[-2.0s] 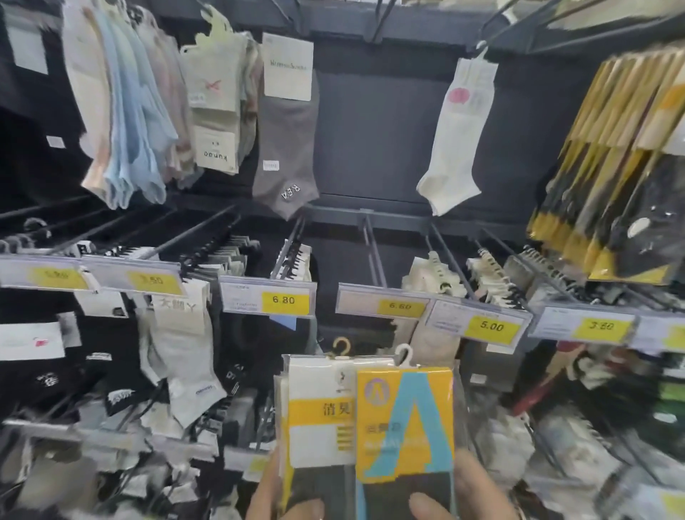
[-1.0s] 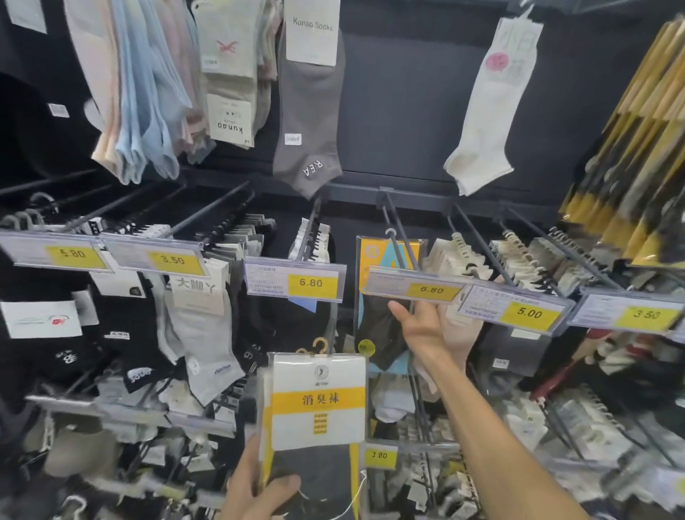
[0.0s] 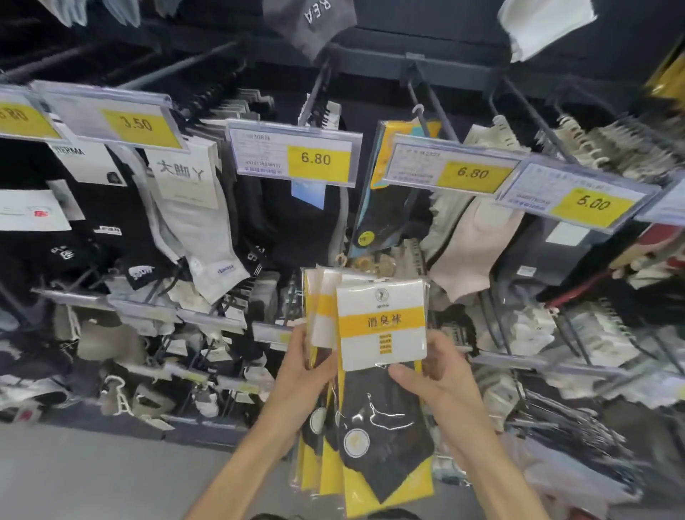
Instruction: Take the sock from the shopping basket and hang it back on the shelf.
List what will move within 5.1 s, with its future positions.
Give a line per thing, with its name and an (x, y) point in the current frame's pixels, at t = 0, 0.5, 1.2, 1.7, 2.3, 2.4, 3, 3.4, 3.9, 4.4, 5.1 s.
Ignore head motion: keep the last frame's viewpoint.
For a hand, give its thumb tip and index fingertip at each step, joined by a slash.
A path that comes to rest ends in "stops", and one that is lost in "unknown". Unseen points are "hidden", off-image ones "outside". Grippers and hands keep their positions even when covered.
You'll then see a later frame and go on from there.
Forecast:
dark socks in white and yellow pack: (385, 391) (423, 437) (380, 340) (374, 329) (374, 302) (374, 302) (374, 302) (374, 302) (374, 302) (374, 302) hidden
striped dark socks in white and yellow packs: (326, 397) (298, 416) (313, 443) (350, 429) (347, 430) (348, 431) (404, 463) (411, 463) (426, 426) (382, 337) (388, 311)
grey socks in white and yellow packs: hidden hidden hidden hidden hidden hidden (335, 449) (337, 451) (346, 458) (345, 474) (349, 454)
black MC socks in white and yellow pack: hidden hidden hidden hidden hidden hidden hidden (327, 340) (321, 343) (316, 358) (311, 346)
left hand: (349, 349)/(337, 324) (292, 382)/(290, 363) (292, 435)/(285, 400) (327, 411)/(318, 387) (328, 408)/(319, 382) (334, 410)/(326, 385) (357, 423)/(353, 386) (356, 418)/(344, 384) (339, 414)/(335, 391) (331, 431)/(330, 409) (340, 416)/(330, 398)
right hand: (391, 372)/(401, 340) (431, 437)/(435, 409) (393, 347)/(391, 332) (385, 336)/(389, 320) (389, 372)/(377, 363) (393, 390)/(374, 389) (421, 422)/(420, 402) (422, 425)/(419, 401) (427, 404)/(428, 381) (384, 337)/(390, 321) (412, 374)/(391, 384)

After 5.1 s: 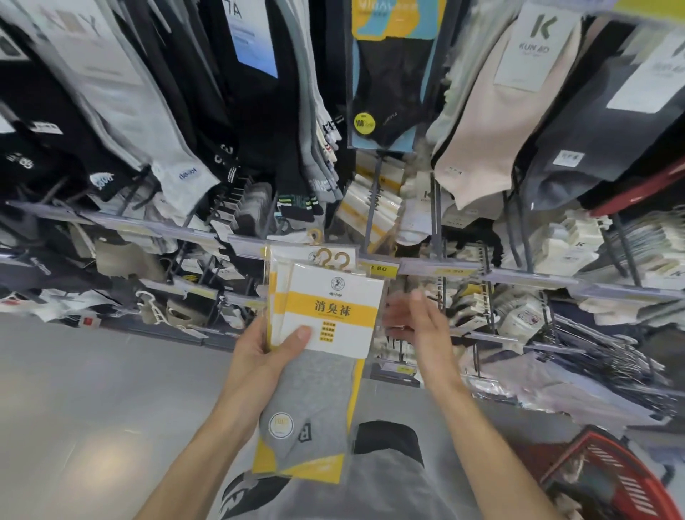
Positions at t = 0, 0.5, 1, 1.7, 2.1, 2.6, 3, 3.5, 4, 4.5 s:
grey socks in white and yellow packs: (316, 370) (367, 367) (428, 369) (378, 270) (375, 241) (374, 231) (374, 231) hidden hidden hidden
black MC socks in white and yellow pack: (278, 257) (312, 292) (306, 334) (321, 354) (329, 348) (372, 337) (416, 328) (375, 253) (398, 254) (398, 254)
left hand: (308, 332)/(304, 313) (331, 316)/(341, 300) (292, 318)/(302, 300) (292, 331)/(303, 314) (303, 324)/(315, 311) (350, 321)/(359, 310) (341, 280)/(353, 257) (340, 302)/(350, 252) (405, 383)/(418, 373) outside
right hand: (407, 291)/(385, 301) (397, 329)/(401, 316) (451, 342)/(445, 323) (399, 259)/(396, 246) (388, 244)/(396, 235) (390, 331)/(396, 308) (425, 317)/(422, 301) (404, 251)/(394, 257) (443, 422)/(437, 410) outside

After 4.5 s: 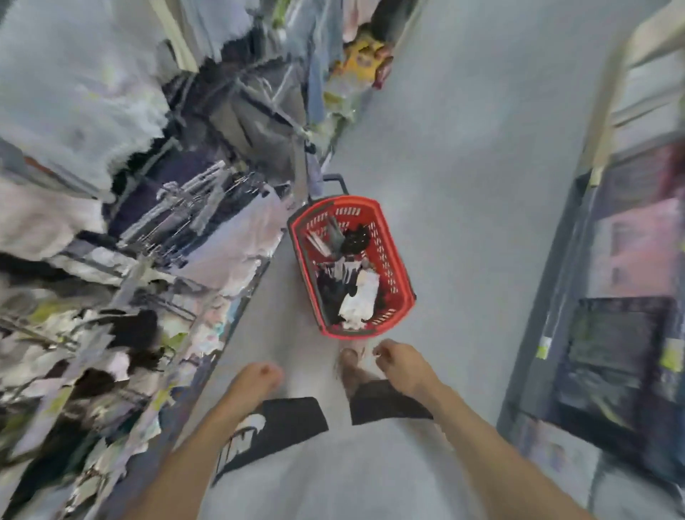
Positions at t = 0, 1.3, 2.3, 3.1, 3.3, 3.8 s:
dark socks in blue and orange packs: (326, 238) (328, 231) outside hidden hidden hidden
beige socks in orange and blue packs: hidden (323, 239) outside hidden hidden hidden
left hand: (279, 377)/(280, 381) (311, 228)/(330, 242) outside unknown
right hand: (378, 358)/(373, 359) (335, 256)/(333, 233) outside unknown

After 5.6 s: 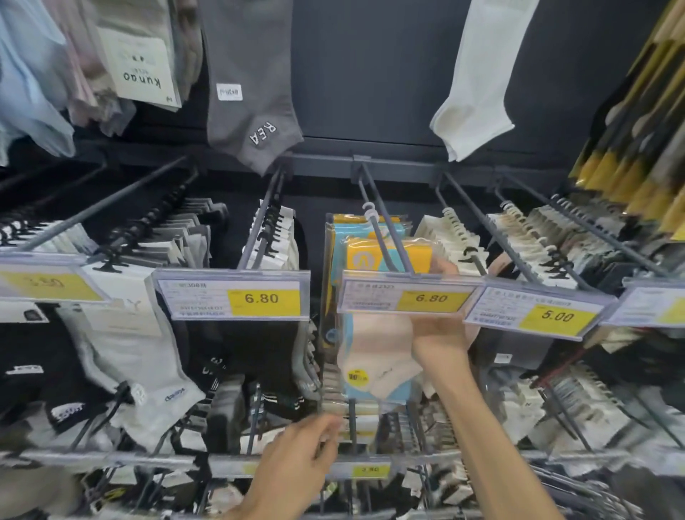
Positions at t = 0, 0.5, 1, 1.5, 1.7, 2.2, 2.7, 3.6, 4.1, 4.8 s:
beige socks in orange and blue packs: (383, 319) (355, 292) stops
left hand: (339, 433)/(348, 414) (356, 442)/(370, 431) outside outside outside outside outside outside outside unknown
right hand: (405, 326)/(401, 325) (394, 356)/(397, 326) outside outside outside outside outside outside outside unknown

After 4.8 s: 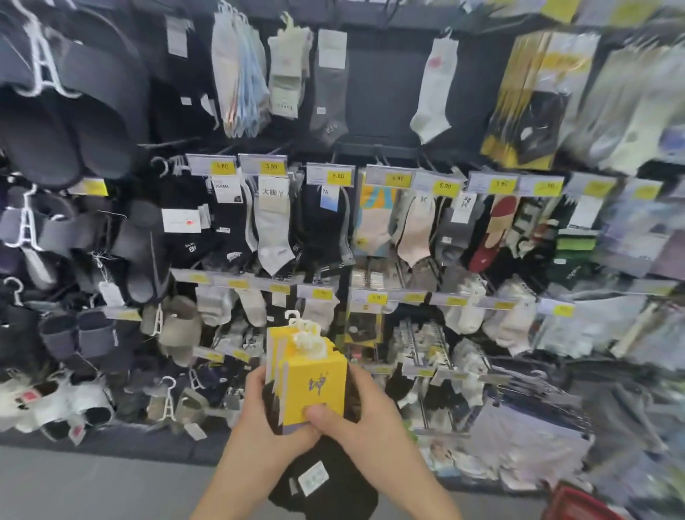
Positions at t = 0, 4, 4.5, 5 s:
black socks with yellow cards: (319, 434) (377, 421) (381, 420) (387, 394)
black socks with yellow cards: (289, 418) (367, 418) (369, 417) (363, 415)
black socks with yellow cards: (274, 405) (361, 399) (362, 403) (349, 399)
right hand: (305, 412)/(320, 353) (374, 420)/(378, 397) (382, 412)/(384, 391) (386, 377)/(392, 370)

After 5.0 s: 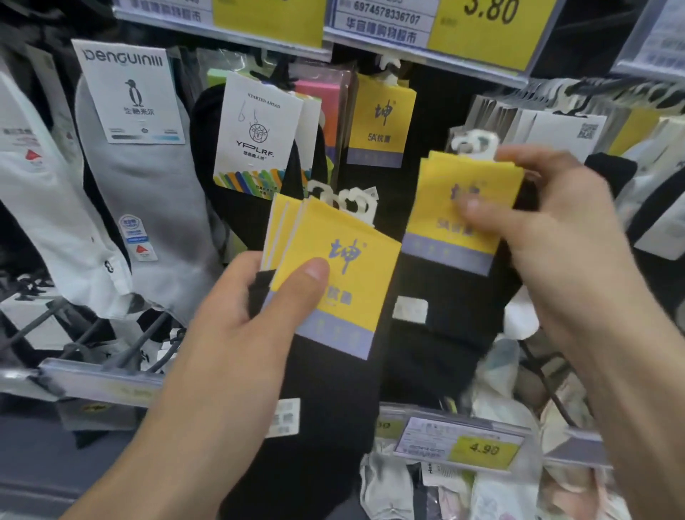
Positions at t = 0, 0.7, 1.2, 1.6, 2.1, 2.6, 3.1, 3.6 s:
black socks with yellow cards: (449, 268) (385, 173) (364, 164) (364, 164) (364, 164) (364, 164) hidden hidden
black socks with yellow cards: (321, 348) (332, 347) (358, 343) (381, 346) (444, 224) (410, 192) (394, 184) (373, 168)
black socks with yellow cards: (268, 279) (275, 284) (301, 292) (322, 327) (303, 326) (318, 333) (320, 330) (324, 307)
left hand: (317, 256)/(334, 241) (319, 270)/(341, 253) (343, 258)/(348, 292) (358, 285)/(377, 286) (288, 221)/(308, 252) (291, 240)/(301, 305) (286, 240)/(306, 279) (297, 211)/(326, 246)
right hand: (453, 193)/(487, 149) (385, 124)/(401, 80) (373, 279)/(382, 250) (416, 292)/(407, 273) (474, 152)/(479, 113) (423, 123)/(433, 80) (402, 125)/(426, 80) (420, 148)/(418, 129)

